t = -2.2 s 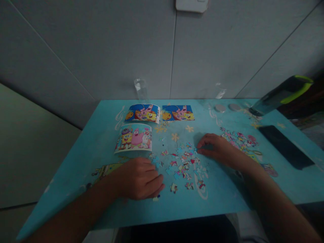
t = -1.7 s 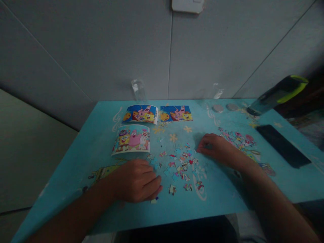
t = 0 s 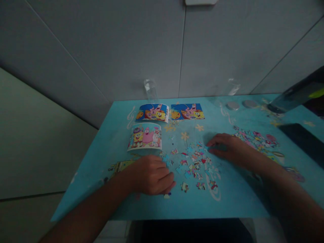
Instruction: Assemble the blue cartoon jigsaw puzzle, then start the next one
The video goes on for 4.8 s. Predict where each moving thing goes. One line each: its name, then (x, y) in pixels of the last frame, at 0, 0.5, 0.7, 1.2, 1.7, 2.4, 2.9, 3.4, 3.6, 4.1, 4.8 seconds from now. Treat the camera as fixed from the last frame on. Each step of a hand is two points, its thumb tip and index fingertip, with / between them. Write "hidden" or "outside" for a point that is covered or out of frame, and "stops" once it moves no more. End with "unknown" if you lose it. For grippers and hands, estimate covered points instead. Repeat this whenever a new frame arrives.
left hand: (173, 180)/(168, 178) (152, 139)/(150, 140) (153, 140)/(149, 143) (153, 140)/(148, 142) (152, 139)/(148, 143) (152, 140)/(146, 144) (151, 140)/(144, 143) (147, 143)/(146, 139) (146, 143)/(145, 140) unknown
right hand: (211, 150)/(207, 148) (212, 148)/(207, 147) (212, 145)/(208, 145) (211, 146)/(207, 146) (210, 147)/(207, 146) (209, 144)/(205, 145) (198, 163)/(193, 160) (198, 163)/(193, 160) (198, 162)/(193, 159) (198, 164)/(194, 163) (198, 166)/(192, 165)

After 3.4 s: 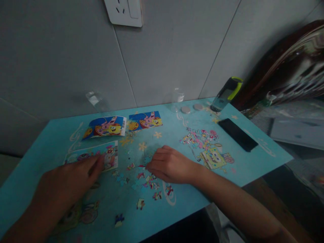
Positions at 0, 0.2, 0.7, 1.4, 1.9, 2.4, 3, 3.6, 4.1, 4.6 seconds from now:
right hand: (151, 173)/(149, 171) (151, 173)/(149, 170) (151, 174)/(150, 173) (152, 176)/(149, 176) (157, 172)/(149, 172) (157, 169)/(150, 169) (159, 153)/(156, 151) (160, 151)/(157, 150) (160, 151)/(157, 151) (158, 155)/(154, 155)

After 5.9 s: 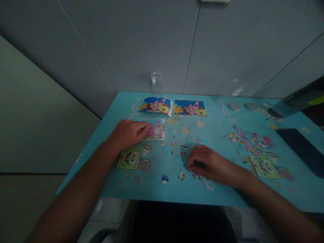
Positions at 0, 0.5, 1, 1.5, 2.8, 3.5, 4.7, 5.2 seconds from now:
light blue puzzle piece: hidden (188, 150) (185, 171) stops
right hand: (190, 170)/(190, 170) (195, 155)/(193, 155) (189, 170)/(187, 170) (201, 144)/(197, 144) (208, 138)/(204, 136) (215, 134)/(210, 132) (214, 136)/(210, 136) (214, 137)/(210, 137)

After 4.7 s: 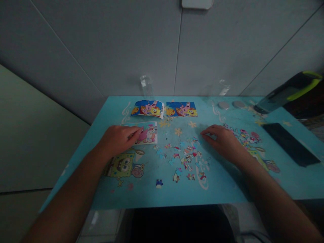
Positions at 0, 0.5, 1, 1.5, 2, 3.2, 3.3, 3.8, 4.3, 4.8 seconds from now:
right hand: (205, 135)/(202, 135) (205, 136)/(202, 136) (203, 143)/(201, 141) (202, 143)/(201, 142) (203, 143)/(202, 142) (203, 142)/(205, 143) (203, 142)/(205, 144) (207, 142)/(204, 142) (205, 145)/(203, 144) (204, 146)/(201, 145)

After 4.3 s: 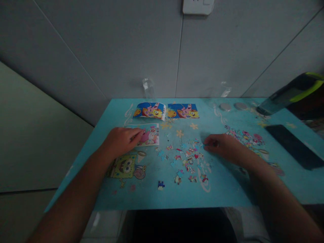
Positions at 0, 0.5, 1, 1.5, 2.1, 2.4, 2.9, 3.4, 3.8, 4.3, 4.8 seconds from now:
left hand: (142, 135)/(142, 133) (141, 135)/(142, 134) (142, 135)/(143, 134) (143, 135)/(144, 135) (141, 134)/(143, 133) (133, 128)/(136, 129) (137, 129)/(139, 133) (135, 128)/(136, 131) (137, 130)/(139, 133) (138, 132)/(139, 134) (138, 132)/(138, 135)
right hand: (207, 147)/(205, 146) (206, 148)/(203, 147) (203, 142)/(198, 143) (193, 144)/(188, 141) (200, 140)/(198, 142) (199, 141)/(198, 143) (197, 140)/(196, 141) (193, 140)/(192, 137) (196, 138)/(195, 135) (195, 143)/(192, 142) (197, 147)/(192, 145)

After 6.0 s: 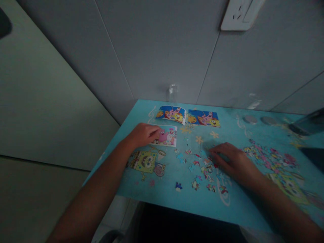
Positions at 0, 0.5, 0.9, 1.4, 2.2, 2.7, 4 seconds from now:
small blue patterned puzzle piece: hidden hidden hidden hidden hidden (216, 162) (234, 145)
right hand: (214, 156)/(209, 154) (214, 156)/(209, 154) (216, 155)/(211, 153) (215, 157)/(209, 154) (217, 156)/(211, 154) (221, 165)/(216, 164) (236, 145)/(233, 146)

